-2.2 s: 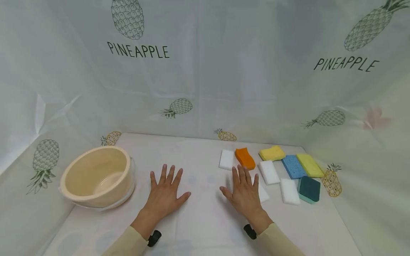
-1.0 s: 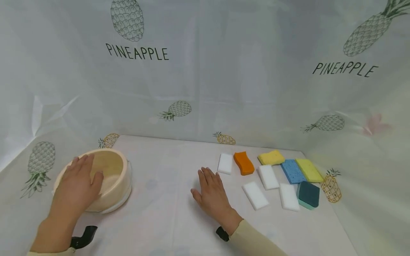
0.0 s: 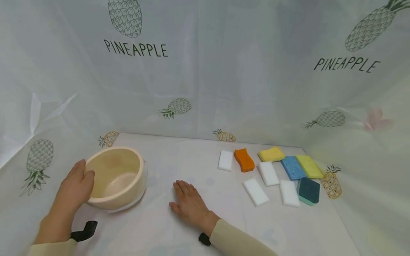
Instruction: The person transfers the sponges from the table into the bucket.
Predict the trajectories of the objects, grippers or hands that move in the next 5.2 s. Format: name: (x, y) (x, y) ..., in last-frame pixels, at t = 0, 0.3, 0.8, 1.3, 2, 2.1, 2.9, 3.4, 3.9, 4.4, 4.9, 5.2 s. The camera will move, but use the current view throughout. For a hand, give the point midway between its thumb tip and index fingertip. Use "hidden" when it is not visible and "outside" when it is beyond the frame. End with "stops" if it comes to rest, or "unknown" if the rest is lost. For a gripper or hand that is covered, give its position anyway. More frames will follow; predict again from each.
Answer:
beige plastic bucket: (115, 178) (132, 179) (158, 178) (185, 176) (202, 175) stops
left hand: (79, 165) (99, 164) (130, 161) (160, 158) (180, 162) stops

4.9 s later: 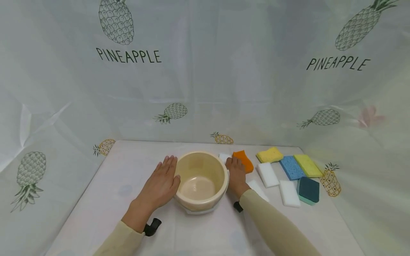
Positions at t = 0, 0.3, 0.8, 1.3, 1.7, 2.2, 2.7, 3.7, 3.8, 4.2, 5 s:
white rectangular sponge: (224, 158) (226, 160) (225, 158) (228, 162) (229, 161) (228, 157) (222, 144) (193, 169) (193, 170) (195, 174) (196, 188)
right hand: (228, 168) (230, 168) (229, 166) (235, 170) (236, 170) (238, 163) (233, 149) (202, 172) (202, 173) (202, 176) (203, 170)

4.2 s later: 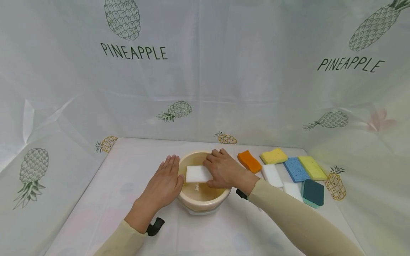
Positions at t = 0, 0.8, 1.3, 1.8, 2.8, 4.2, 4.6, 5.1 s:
white rectangular sponge: (199, 174) (200, 190) stops
white rectangular sponge: (260, 194) (260, 194) (260, 194) (260, 194) (260, 195) (250, 166) (242, 153) (215, 157)
right hand: (207, 176) (207, 171) (245, 161) (265, 190) (268, 205) (261, 170) (252, 157) (225, 160)

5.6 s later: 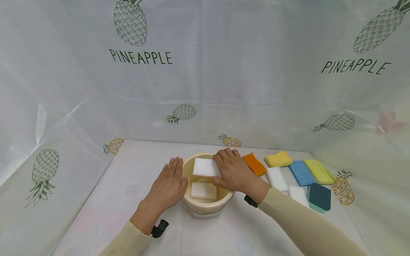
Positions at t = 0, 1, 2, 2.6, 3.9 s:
white rectangular sponge: (206, 167) (204, 173) (204, 186) stops
right hand: (215, 170) (210, 176) (224, 162) (262, 163) (284, 190)

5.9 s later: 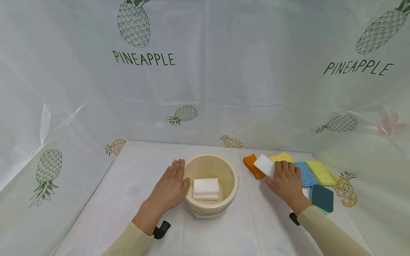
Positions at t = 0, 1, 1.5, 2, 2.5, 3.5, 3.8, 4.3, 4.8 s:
white rectangular sponge: (265, 166) (241, 156) (224, 152) (210, 164) (206, 170) (206, 183) stops
right hand: (277, 173) (253, 159) (235, 155) (220, 167) (214, 173) (213, 174) (216, 169) (233, 160) (260, 167)

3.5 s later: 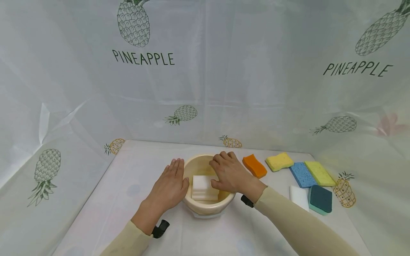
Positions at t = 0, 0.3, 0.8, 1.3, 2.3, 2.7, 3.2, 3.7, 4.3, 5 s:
white rectangular sponge: (299, 198) (299, 198) (299, 198) (299, 198) (299, 198) (301, 197) (302, 198) (297, 196) (290, 188) (274, 170)
right hand: (213, 174) (216, 169) (232, 160) (260, 167) (301, 207) (305, 214) (308, 215) (305, 214) (302, 205) (287, 181)

